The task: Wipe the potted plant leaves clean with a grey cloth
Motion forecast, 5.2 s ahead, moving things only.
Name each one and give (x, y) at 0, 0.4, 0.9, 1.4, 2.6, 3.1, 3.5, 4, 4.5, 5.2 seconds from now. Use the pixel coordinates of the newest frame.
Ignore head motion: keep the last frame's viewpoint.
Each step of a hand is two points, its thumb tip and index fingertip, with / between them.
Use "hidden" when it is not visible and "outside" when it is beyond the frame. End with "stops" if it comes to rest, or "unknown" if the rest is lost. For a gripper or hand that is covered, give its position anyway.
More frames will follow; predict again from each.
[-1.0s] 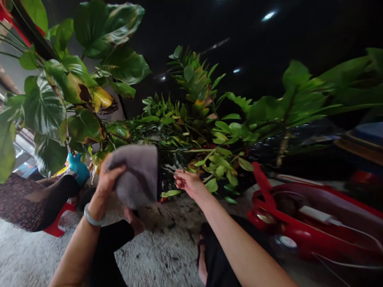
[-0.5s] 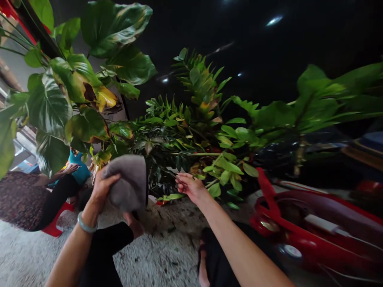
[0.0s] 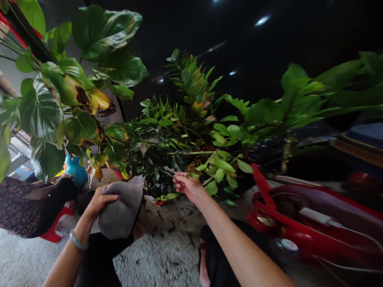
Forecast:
grey cloth: (121, 208) (109, 188) (103, 180) (113, 156) (165, 178) (157, 164) (168, 157) (170, 170) (167, 188) (134, 156)
left hand: (117, 194)/(117, 189) (108, 178)/(105, 176) (98, 176)/(95, 174) (107, 162)/(103, 160) (168, 168)/(164, 165) (159, 159)/(153, 156) (159, 155)/(154, 147) (162, 162)/(160, 153) (158, 179)/(157, 167) (127, 160)/(122, 155)
right hand: (173, 177)/(175, 174) (168, 176)/(170, 174) (163, 176)/(165, 172) (167, 174)/(171, 172) (176, 176)/(183, 179) (175, 177)/(180, 178) unknown

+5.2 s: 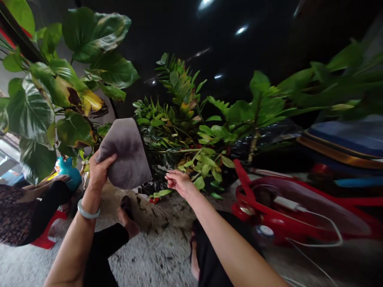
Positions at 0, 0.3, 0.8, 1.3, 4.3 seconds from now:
grey cloth: (126, 155) (122, 200) (119, 201) (124, 194) (152, 178)
left hand: (119, 159)/(115, 154) (116, 187)/(115, 178) (115, 187)/(112, 182) (121, 183)/(119, 181) (141, 172)/(139, 162)

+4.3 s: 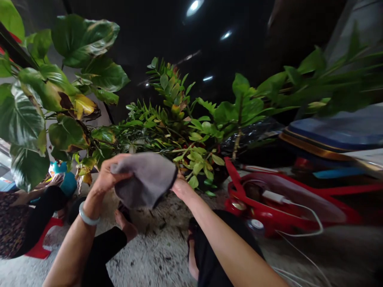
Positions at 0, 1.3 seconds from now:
grey cloth: (145, 179) (98, 165)
left hand: (134, 174)/(132, 164) (94, 170)/(89, 170)

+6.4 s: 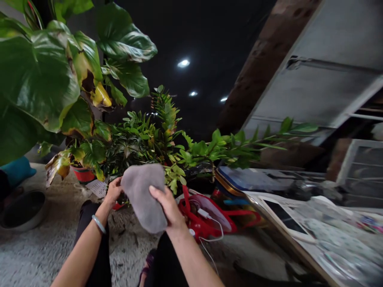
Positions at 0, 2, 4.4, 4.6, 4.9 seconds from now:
grey cloth: (145, 196) (135, 191) (112, 196) (106, 178) (118, 205)
right hand: (149, 186)/(147, 183) (138, 182)/(137, 184) (113, 193)/(112, 186) (109, 180)/(108, 170) (117, 202)/(117, 195)

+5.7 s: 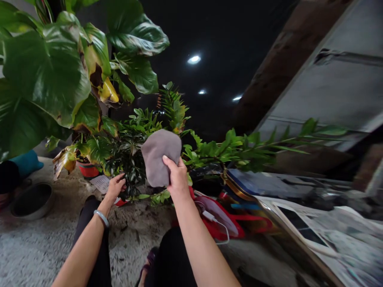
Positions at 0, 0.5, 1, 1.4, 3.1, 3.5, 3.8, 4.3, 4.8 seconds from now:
grey cloth: (160, 157) (155, 177) (141, 196) (137, 199) (192, 242) (227, 191) (214, 258) (183, 242) (154, 195)
left hand: (127, 180)/(126, 175) (127, 180)/(126, 177) (125, 180)/(124, 182) (126, 180)/(125, 179) (159, 194)/(161, 193) (162, 195)/(164, 191) (156, 193)/(157, 188) (149, 194)/(148, 189) (124, 171)/(121, 173)
right hand: (163, 157)/(166, 154) (160, 168)/(158, 164) (143, 192)/(143, 185) (141, 190)/(140, 189) (202, 231)/(201, 225) (245, 194)/(242, 197) (217, 239)/(211, 233) (188, 233)/(185, 229) (160, 188)/(157, 189)

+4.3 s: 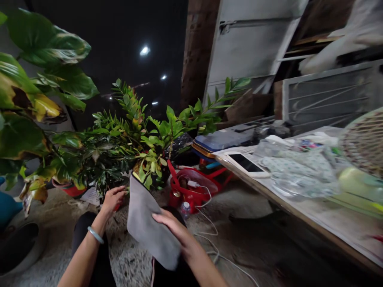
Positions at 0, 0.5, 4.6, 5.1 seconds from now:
grey cloth: (150, 224) (118, 193) (74, 211) (90, 206)
left hand: (125, 192)/(125, 188) (97, 180)/(95, 183) unknown
right hand: (152, 214)/(151, 212) (121, 184)/(121, 186) (73, 205)/(72, 199) (91, 203)/(93, 201)

